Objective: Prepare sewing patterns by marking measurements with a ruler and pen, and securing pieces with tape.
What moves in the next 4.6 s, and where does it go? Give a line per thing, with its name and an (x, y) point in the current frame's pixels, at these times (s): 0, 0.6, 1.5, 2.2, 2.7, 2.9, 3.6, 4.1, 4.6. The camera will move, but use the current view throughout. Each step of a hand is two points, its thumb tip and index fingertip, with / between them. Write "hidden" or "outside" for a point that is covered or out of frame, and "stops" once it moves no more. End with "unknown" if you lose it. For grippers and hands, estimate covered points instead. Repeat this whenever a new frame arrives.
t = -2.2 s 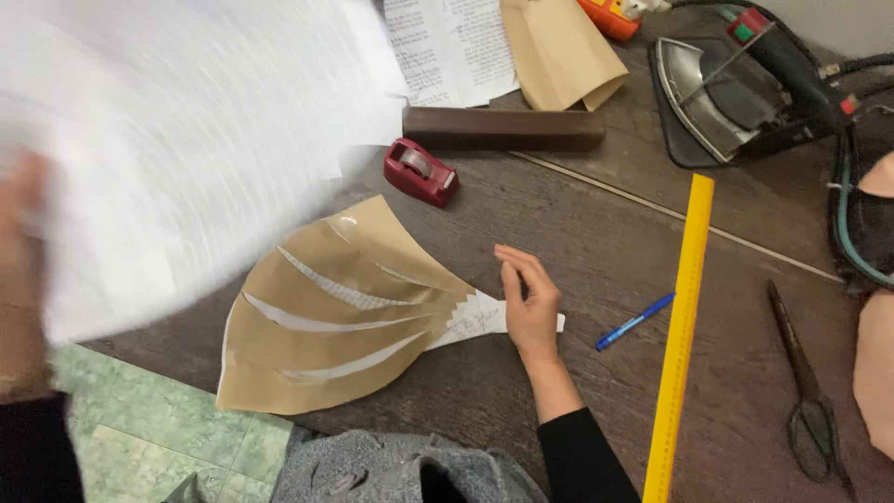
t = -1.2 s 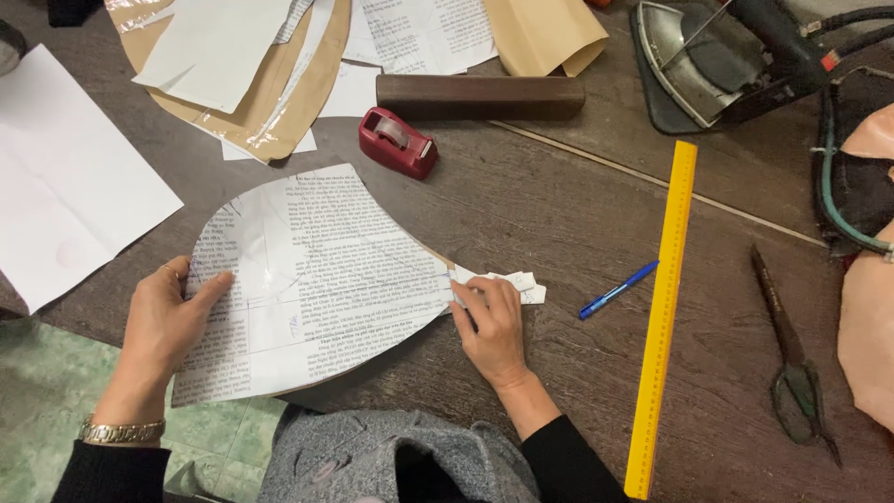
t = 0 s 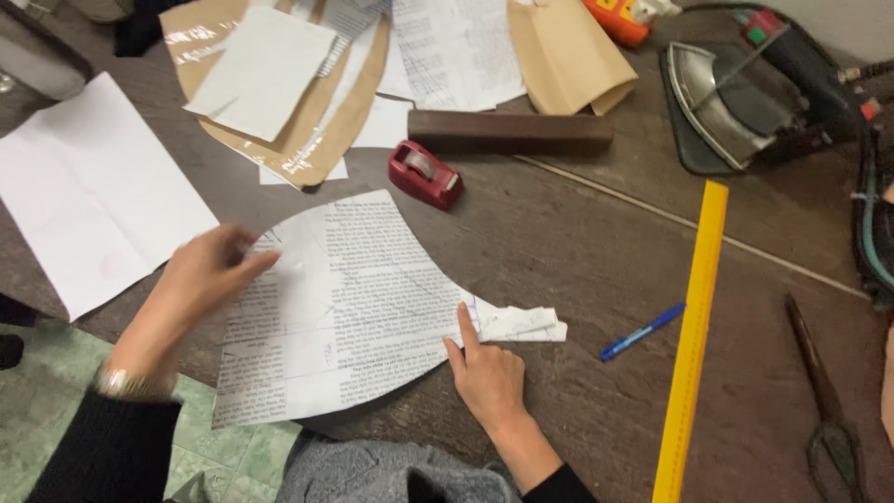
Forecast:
white printed-paper sleeve pattern: (342, 310) (350, 322) (354, 315) (331, 287) (338, 293) (333, 301) (329, 303) (326, 319) (320, 323)
left hand: (279, 254)/(263, 252) (365, 227)/(339, 226) (369, 220)/(369, 223) (451, 308)/(409, 249) (442, 298)/(394, 235) (407, 260)/(382, 234) (422, 280)/(384, 239) (427, 296)/(383, 245) (409, 284)/(385, 248)
right hand: (446, 344)/(464, 305) (449, 336)/(462, 298) (476, 332)/(459, 303) (488, 324)/(465, 301) (484, 321)/(469, 301) (468, 321)/(462, 305) (462, 324)/(460, 309) (511, 311)/(498, 298) (466, 349)/(455, 329)

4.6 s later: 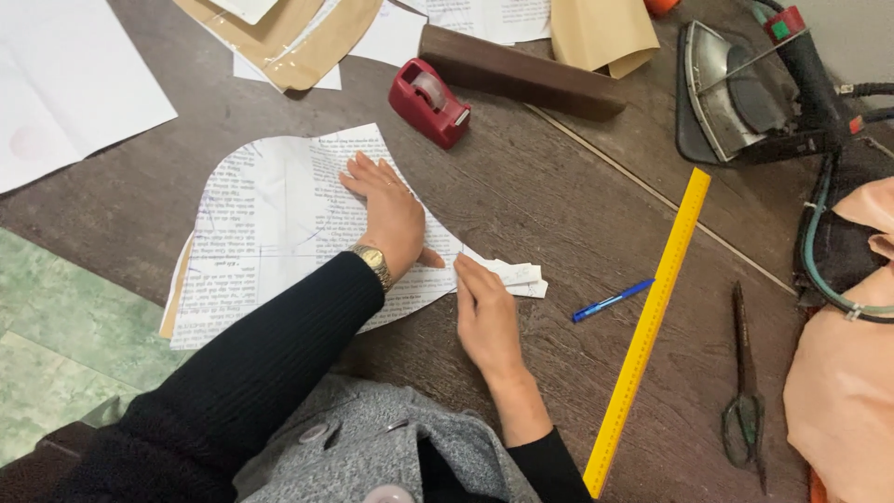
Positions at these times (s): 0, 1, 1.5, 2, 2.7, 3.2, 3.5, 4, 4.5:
white printed-paper sleeve pattern: (307, 235) (335, 231) (328, 237) (323, 232) (313, 241) (317, 241) (337, 257) (354, 260) (344, 267)
left hand: (408, 209)/(387, 166) (403, 211)/(394, 169) (408, 223)/(390, 172) (438, 246)/(390, 168) (431, 241)/(381, 166) (422, 229)/(403, 165) (377, 185)/(345, 132) (384, 158)/(342, 159) (361, 170)/(332, 161)
right hand: (460, 282)/(451, 262) (448, 317)/(451, 257) (451, 303)/(458, 258) (450, 311)/(454, 260) (450, 307)/(447, 259) (451, 310)/(445, 259) (453, 308)/(447, 261) (456, 311)/(448, 262) (443, 301)/(447, 264)

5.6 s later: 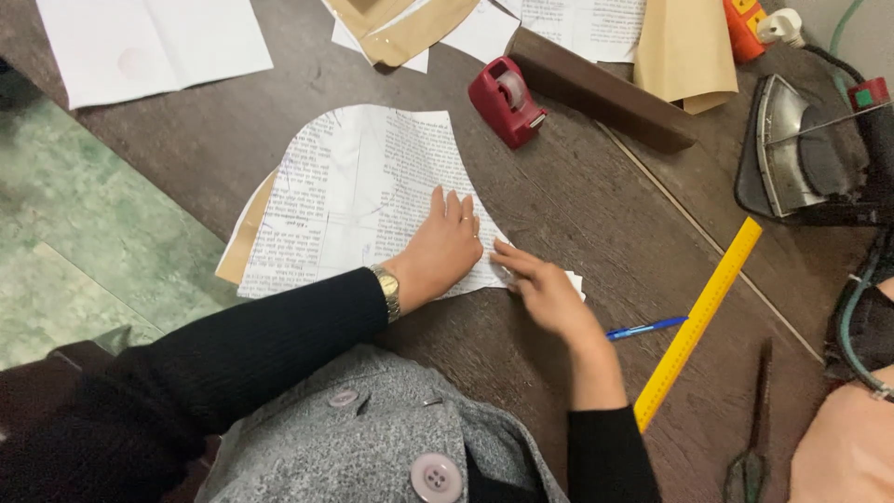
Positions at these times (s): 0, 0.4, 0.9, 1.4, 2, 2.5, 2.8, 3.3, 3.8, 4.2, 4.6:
white printed-paper sleeve pattern: (380, 207) (372, 206) (371, 206) (371, 208) (372, 201) (381, 202) (388, 205) (403, 220) stops
left hand: (462, 241)/(474, 221) (478, 247)/(480, 227) (483, 250)/(486, 229) (482, 246)/(485, 228) (476, 262)/(487, 229) (493, 252)/(489, 228) (485, 253)/(487, 230) (381, 221)/(353, 167) (297, 237)/(283, 247) (290, 243)/(281, 250) (289, 242)/(285, 249)
right hand: (518, 285)/(488, 258) (526, 280)/(494, 255) (527, 278)/(494, 255) (526, 277)/(495, 255) (521, 279)/(495, 257) (501, 277)/(494, 259) (499, 259)/(494, 245) (465, 266)/(489, 230) stops

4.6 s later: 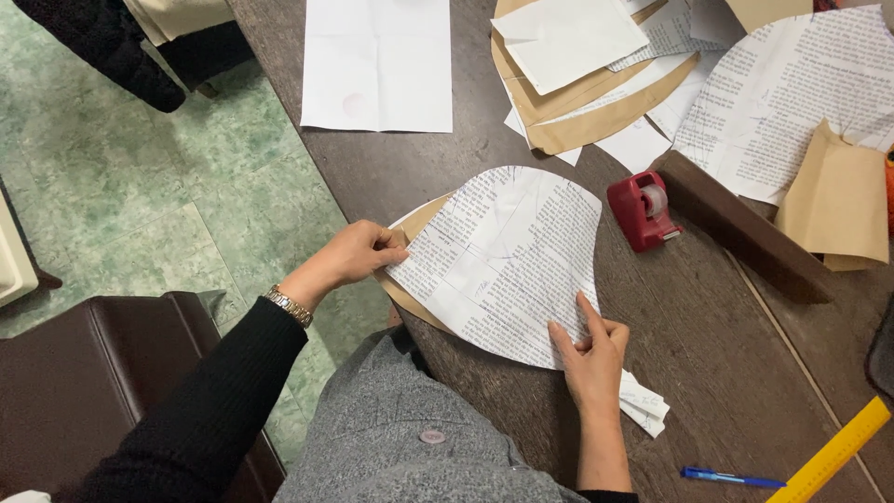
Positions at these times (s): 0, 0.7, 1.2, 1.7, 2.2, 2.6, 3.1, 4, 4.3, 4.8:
left hand: (406, 257)/(398, 262) (405, 257)/(397, 261) (406, 258)/(399, 261) (407, 258)/(398, 263) (406, 258)/(397, 262) (405, 258)/(396, 263) (402, 207)/(392, 215) (502, 190)/(507, 186) (506, 185)/(509, 177) (527, 180)/(527, 182)

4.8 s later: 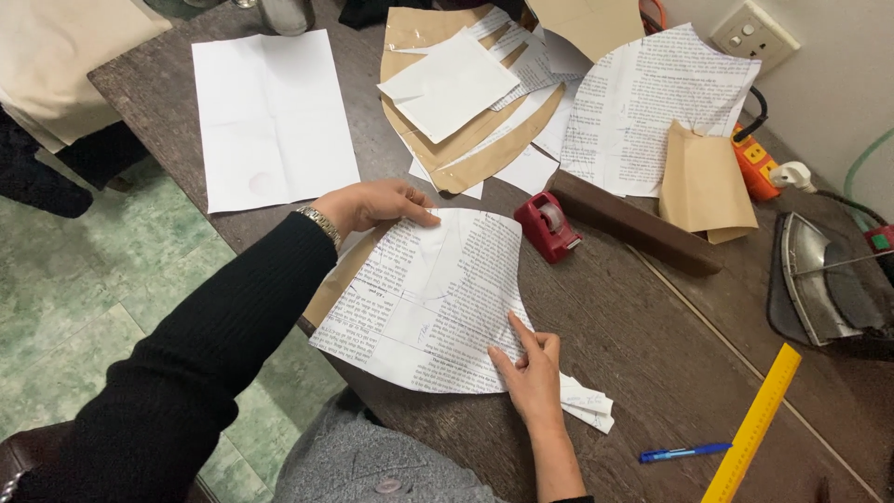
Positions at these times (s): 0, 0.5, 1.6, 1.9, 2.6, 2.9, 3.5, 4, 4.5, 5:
left hand: (435, 224)/(437, 225) (431, 232)/(430, 227) (415, 235)/(427, 226) (439, 225)/(435, 225) (450, 230)/(460, 218) (504, 306)/(507, 265) (505, 306)/(504, 256) (482, 285)/(488, 256) (428, 240)/(409, 217) (412, 241)/(411, 227)

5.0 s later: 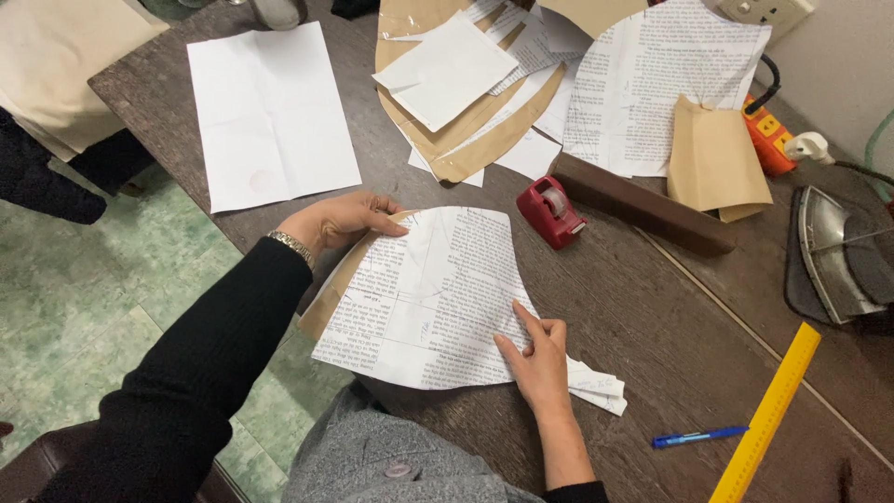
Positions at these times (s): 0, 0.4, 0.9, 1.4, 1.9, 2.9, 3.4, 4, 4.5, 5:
left hand: (408, 235)/(408, 221) (401, 239)/(411, 212) (393, 249)/(412, 223) (376, 262)/(399, 230) (353, 288)/(367, 266) (361, 286)/(363, 271) (342, 294)/(349, 257) (333, 281)/(336, 243) (359, 288)/(359, 275) (354, 286)/(353, 279)

